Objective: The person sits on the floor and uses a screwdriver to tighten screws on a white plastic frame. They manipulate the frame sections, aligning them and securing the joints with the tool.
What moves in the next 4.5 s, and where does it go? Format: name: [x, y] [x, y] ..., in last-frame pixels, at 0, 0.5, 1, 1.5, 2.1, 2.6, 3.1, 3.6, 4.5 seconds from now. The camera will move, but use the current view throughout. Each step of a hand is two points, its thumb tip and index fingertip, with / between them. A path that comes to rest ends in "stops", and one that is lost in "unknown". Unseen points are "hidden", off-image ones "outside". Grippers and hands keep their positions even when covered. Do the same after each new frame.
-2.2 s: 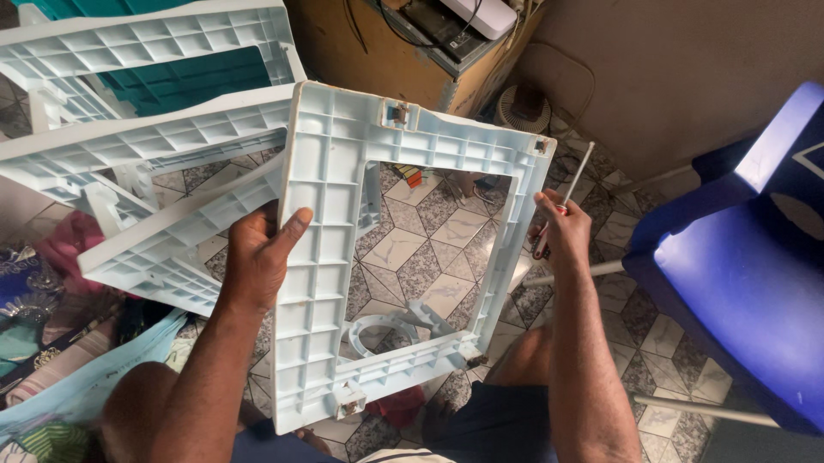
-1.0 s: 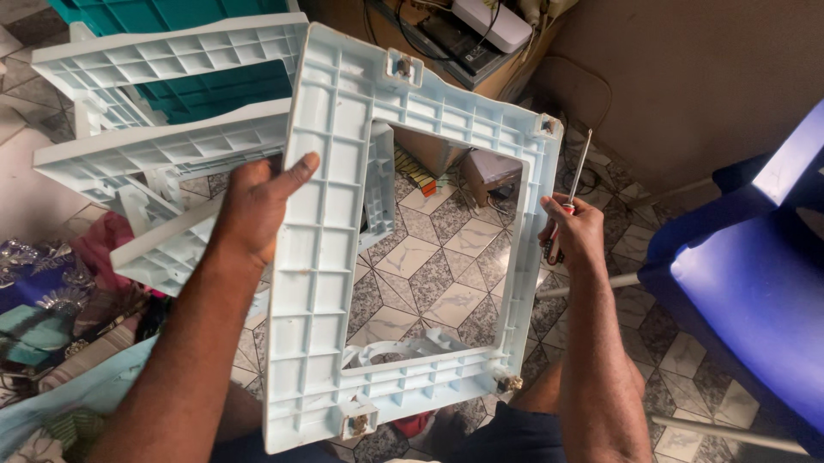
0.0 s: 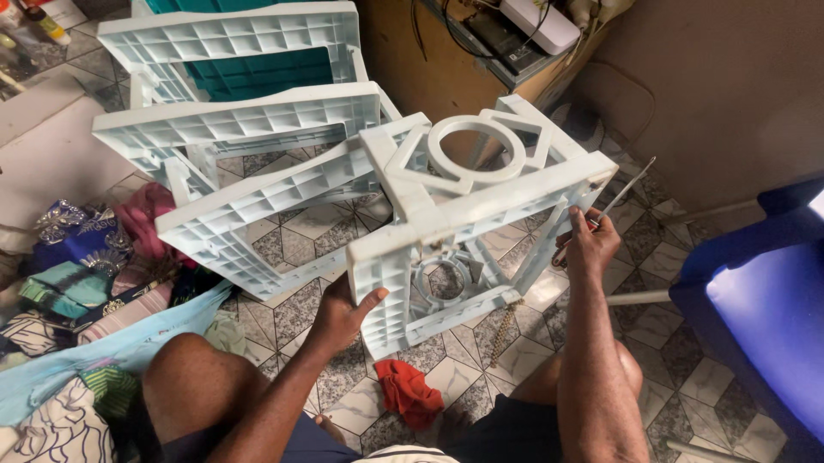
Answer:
white plastic frame section: [470, 225] [471, 234] [478, 239] [477, 252] [464, 243] [474, 250] [465, 260] [441, 284] [459, 299]
screwdriver with red and white handle: [597, 219] [586, 225] [591, 230] [613, 207] [572, 185] [484, 219] [481, 241] [465, 295] [409, 290]
small white plastic foot block: hidden hidden hidden [597, 190] [507, 215] [411, 242] [390, 248] [374, 253] [348, 221]
short knotted rope: [503, 334] [507, 323] [507, 319] [530, 303] [629, 230] [594, 287] [618, 280] [580, 354] [590, 393]
left hand: [383, 294]/[378, 276] [394, 330]/[387, 306] [399, 351]/[393, 333] [414, 386]/[409, 371] [347, 343]/[330, 299] [441, 261]/[386, 202] [398, 252]/[365, 207] [377, 261]/[355, 218] [354, 230]/[345, 178]
right hand: [574, 207]/[577, 212] [565, 220]/[567, 221] [563, 226]/[567, 226] [581, 203]/[587, 198] [548, 197]/[561, 185] [482, 223]/[492, 215] [465, 247]/[481, 234] [476, 300]/[462, 299] [419, 318]/[411, 281]

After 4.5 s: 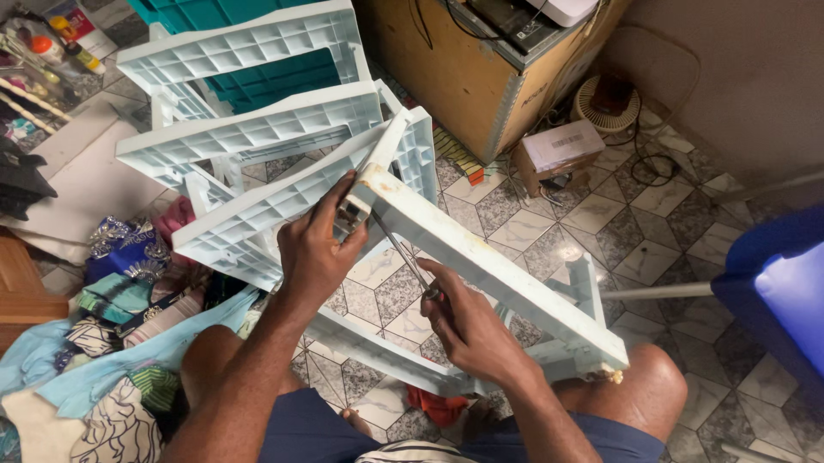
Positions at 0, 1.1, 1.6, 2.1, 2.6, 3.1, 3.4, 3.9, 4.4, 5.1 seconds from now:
white plastic frame section: [470, 283] [477, 290] [478, 290] [477, 289] [475, 288] [474, 298] [480, 288] [478, 299] [475, 298] [475, 308]
screwdriver with red and white handle: [418, 277] [400, 281] [387, 279] [381, 290] [390, 314] [390, 309] [410, 303] [400, 313] [392, 311] [390, 325]
small white plastic foot block: [353, 212] [339, 222] [340, 227] [342, 226] [339, 230] [336, 246] [351, 249] [337, 271] [333, 276] [332, 305]
short knotted rope: [613, 376] [616, 382] [616, 382] [612, 379] [611, 377] [620, 389] [622, 350] [625, 342] [619, 334] [617, 324]
left hand: [361, 220]/[345, 169] [353, 235]/[338, 183] [354, 238]/[342, 183] [355, 236]/[342, 183] [350, 243]/[340, 183] [330, 208]/[345, 209] [371, 190]/[372, 200] [367, 222]/[362, 230] [359, 227]/[362, 237] [357, 250]/[356, 266]
right hand: [429, 303]/[421, 267] [409, 316]/[399, 275] [392, 317]/[387, 278] [385, 313]/[379, 269] [382, 310]/[374, 262] [392, 322]/[380, 278] [408, 317]/[393, 273] [399, 321]/[381, 280] [394, 319]/[377, 285] [396, 339]/[374, 306]

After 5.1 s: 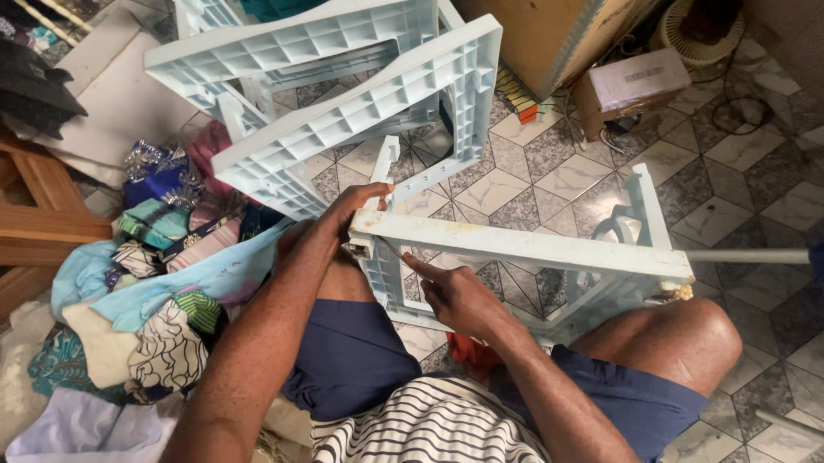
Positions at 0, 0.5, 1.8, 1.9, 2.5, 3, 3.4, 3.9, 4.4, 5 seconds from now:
white plastic frame section: [512, 260] [514, 255] [506, 241] stops
screwdriver with red and white handle: [422, 275] [423, 280] [432, 307] [433, 306] [440, 313] hidden hidden hidden hidden hidden
small white plastic foot block: [360, 246] [361, 250] [356, 257] [357, 257] [360, 261] [364, 263] [361, 261] [360, 260] [357, 272] [348, 277]
short knotted rope: [677, 293] [680, 282] [677, 245] [679, 246] [679, 233] [682, 233] [678, 231] [681, 233] [684, 229] [679, 226]
left hand: [388, 189]/[387, 206] [383, 197]/[384, 211] [372, 207]/[369, 221] [372, 207]/[369, 221] [367, 194]/[371, 220] [370, 198]/[375, 219] [369, 196]/[372, 219] [371, 196]/[376, 215] [367, 212]/[357, 215] [355, 213]/[341, 188]
right hand: [428, 291]/[405, 254] [424, 297]/[398, 258] [395, 287]/[379, 253] [396, 285]/[379, 252] [398, 288]/[382, 257] [417, 277]/[388, 248] [416, 276]/[387, 241] [412, 282]/[380, 247] [422, 290]/[379, 255] [419, 295]/[375, 259]

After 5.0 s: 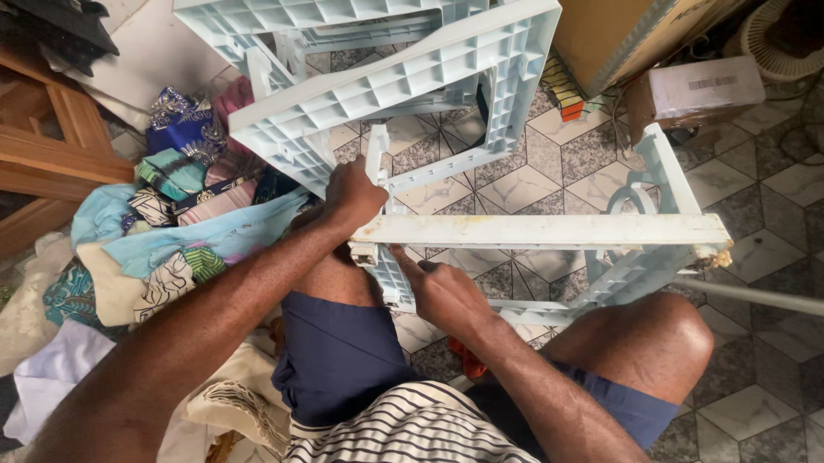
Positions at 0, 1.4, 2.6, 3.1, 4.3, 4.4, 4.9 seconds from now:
white plastic frame section: [528, 242] [526, 240] [523, 238] [517, 239] [509, 230] stops
screwdriver with red and white handle: hidden hidden hidden [469, 278] [461, 253] [464, 250] [465, 275]
small white plastic foot block: [364, 255] [353, 247] [354, 241] [355, 236] [369, 236] stops
short knotted rope: [720, 260] [714, 261] [710, 268] [692, 272] [669, 245] [668, 237] [658, 246]
left hand: [381, 191]/[371, 164] [379, 192]/[377, 187] [378, 155]/[375, 170] [378, 150]/[381, 163] [384, 155]/[386, 173] [384, 155]/[384, 173] [376, 152]/[379, 164]
right hand: [433, 286]/[395, 243] [418, 255]/[381, 233] [427, 258]/[382, 225] [421, 254]/[397, 230] [415, 242]/[387, 220] [418, 242]/[389, 219] [400, 257]/[401, 227]

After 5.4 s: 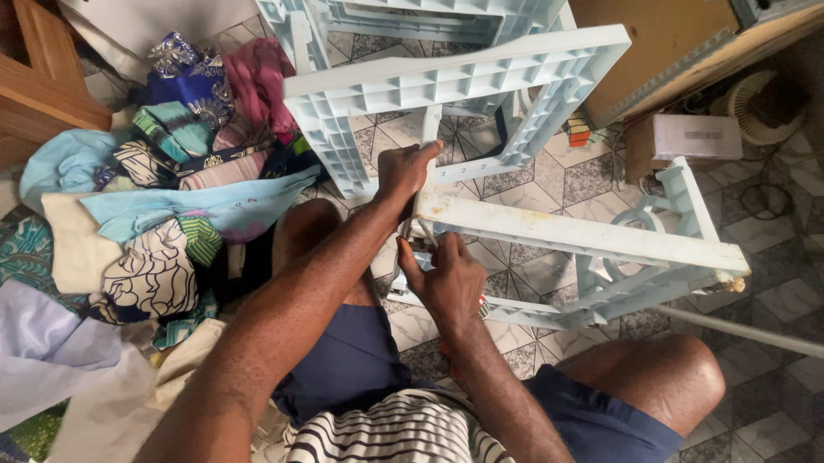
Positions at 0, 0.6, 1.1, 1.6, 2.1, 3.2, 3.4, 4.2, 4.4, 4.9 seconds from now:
white plastic frame section: [560, 244] [546, 221] [543, 222] [542, 223] stops
screwdriver with red and white handle: [451, 264] [464, 285] [455, 274] [458, 274] [465, 276] [498, 274] [510, 277] outside [709, 406] [611, 384]
small white plastic foot block: [417, 234] [433, 261] [439, 250] [445, 246] [452, 244] [465, 252] [478, 255] outside [719, 328] hidden
short knotted rope: [734, 284] [726, 235] stops
left hand: [438, 146]/[435, 165] [424, 139]/[415, 164] [420, 137]/[415, 157] [409, 141]/[415, 163] [368, 167]/[363, 170] [465, 254]/[458, 250] [480, 260]/[472, 251] [500, 269]/[506, 250] [498, 272]/[505, 256] [496, 277]/[500, 263]
right hand: [401, 247]/[436, 255] [415, 272]/[441, 277] [427, 260]/[449, 271] [431, 258]/[450, 270] [439, 259]/[460, 265] [461, 279]/[485, 242] [477, 275]/[493, 248] [822, 332]/outside [720, 340]/[731, 339] [595, 364]/[602, 362]

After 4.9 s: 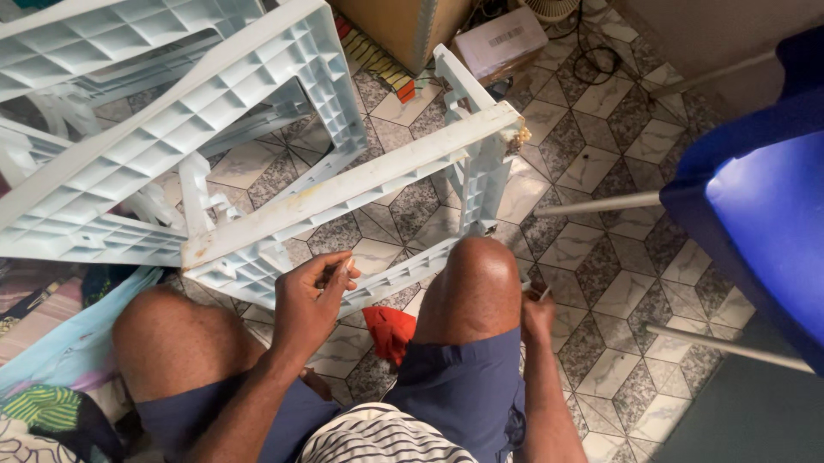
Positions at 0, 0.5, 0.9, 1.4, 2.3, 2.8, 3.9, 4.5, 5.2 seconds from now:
white plastic frame section: [360, 206] [360, 206] [360, 206] [357, 206] [335, 207] [318, 207] [302, 217] [290, 231] [324, 211]
screwdriver with red and white handle: [541, 298] [530, 317] [532, 278] [542, 215] [545, 182] [528, 189] [561, 195] [539, 185] [383, 331]
short knotted rope: [521, 135] [521, 135] [521, 135] [521, 135] [525, 153] [502, 143] [537, 167] [503, 200] [503, 200]
left hand: [350, 270]/[351, 254] [339, 284]/[341, 265] [366, 233]/[362, 206] [453, 170]/[428, 109] [393, 139]/[379, 108] [378, 136]/[356, 102] [349, 175]/[319, 133] [190, 298]/[140, 282] [304, 345]/[275, 349]
right hand: [520, 288]/[528, 283] [514, 305]/[522, 310] [519, 274]/[531, 280] [516, 154]/[541, 118] [526, 141]/[529, 137] [515, 128]/[507, 137] [543, 152]/[545, 157] [516, 127]/[501, 147] [350, 281]/[354, 300]

